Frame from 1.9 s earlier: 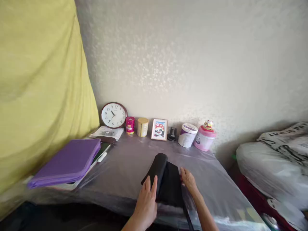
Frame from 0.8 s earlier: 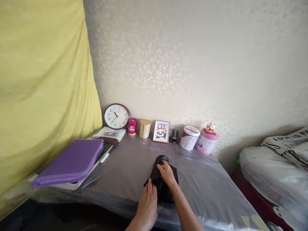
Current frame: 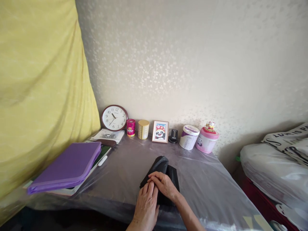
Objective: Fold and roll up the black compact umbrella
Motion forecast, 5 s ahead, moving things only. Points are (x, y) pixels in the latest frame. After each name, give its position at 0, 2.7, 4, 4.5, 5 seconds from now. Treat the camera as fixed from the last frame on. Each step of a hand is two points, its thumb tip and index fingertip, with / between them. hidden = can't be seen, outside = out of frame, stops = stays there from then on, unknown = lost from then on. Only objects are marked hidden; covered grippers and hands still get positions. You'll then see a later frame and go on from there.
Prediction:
left hand: (154, 205)/(158, 184) (152, 201)/(150, 176) unknown
right hand: (153, 176)/(148, 178) (166, 200)/(162, 187) (155, 168)/(155, 165) (151, 169)/(149, 177) (153, 175)/(148, 176)

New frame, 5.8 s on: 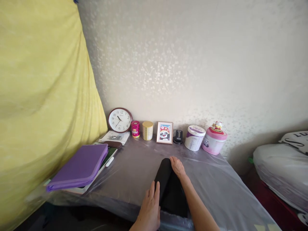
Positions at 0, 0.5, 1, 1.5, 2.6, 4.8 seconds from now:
black compact umbrella: (167, 185) (168, 187) (168, 186) (168, 186) (167, 185) (165, 196)
left hand: (155, 210)/(158, 183) (156, 208)/(157, 182) (153, 212)/(157, 182) (153, 212)/(157, 182) (152, 217)/(158, 183) unknown

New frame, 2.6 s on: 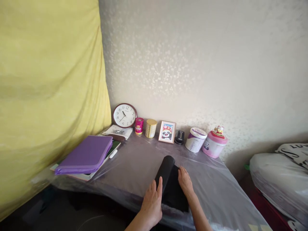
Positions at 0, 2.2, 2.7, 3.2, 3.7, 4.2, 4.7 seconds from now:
black compact umbrella: (168, 181) (166, 191) (165, 188) (165, 178) (166, 180) (169, 185) (170, 188)
right hand: (178, 171)/(177, 167) (165, 176)/(174, 170) (165, 174)/(174, 169) (171, 166)/(172, 162) (172, 169)/(176, 165) (176, 171)/(173, 169) (174, 173)/(173, 172)

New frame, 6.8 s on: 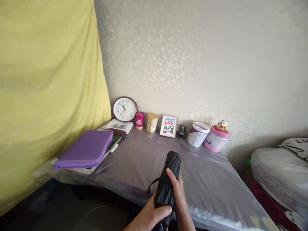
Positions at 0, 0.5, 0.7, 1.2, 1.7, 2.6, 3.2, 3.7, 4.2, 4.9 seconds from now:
black compact umbrella: (167, 184) (165, 186) (165, 186) (165, 179) (163, 174) (162, 174) (159, 176) (157, 176) (158, 176) (154, 173)
left hand: (171, 207)/(171, 192) (168, 203)/(165, 184) (169, 203)/(166, 188) (164, 194)/(161, 174) (156, 187)/(159, 168) (153, 188)/(160, 176) (153, 192)/(156, 174) (142, 202)/(152, 176) (139, 196)/(151, 175) (135, 183)/(134, 165)
right hand: (169, 169)/(168, 168) (168, 170)/(167, 168) (166, 170)/(167, 168) (167, 168)/(171, 166) (167, 173)/(162, 169) (167, 180)/(163, 179) (161, 167)/(160, 164) (161, 173)/(153, 165) (171, 180)/(169, 182) (193, 179)/(189, 177)

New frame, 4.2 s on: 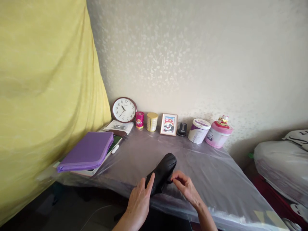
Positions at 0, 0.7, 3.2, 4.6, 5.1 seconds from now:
black compact umbrella: (160, 175) (156, 172) (170, 163) (183, 176) (181, 178)
left hand: (141, 195)/(153, 174) (137, 182)/(135, 165) (163, 182)/(162, 183) (161, 196)/(166, 172) (160, 200)/(167, 178)
right hand: (173, 178)/(171, 180) (195, 176)/(192, 175) unknown

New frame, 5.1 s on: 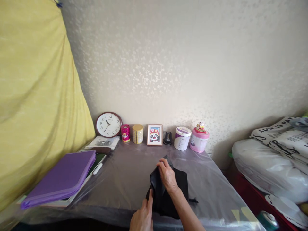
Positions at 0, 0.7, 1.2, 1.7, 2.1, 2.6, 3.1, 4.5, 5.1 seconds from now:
left hand: (144, 219)/(152, 191) (157, 212)/(159, 188) (153, 215)/(159, 190) (152, 210)/(157, 189) (150, 212)/(157, 189) (151, 213)/(156, 188) (154, 211)/(156, 193) (155, 211)/(159, 190) (152, 212)/(158, 191)
right hand: (161, 166)/(157, 166) (154, 171)/(152, 171) (154, 182)/(152, 186) (159, 167)/(158, 172) (178, 163)/(176, 163) (182, 188)/(183, 186) (159, 174)/(160, 169) (153, 179)/(149, 181) (157, 172)/(153, 174)

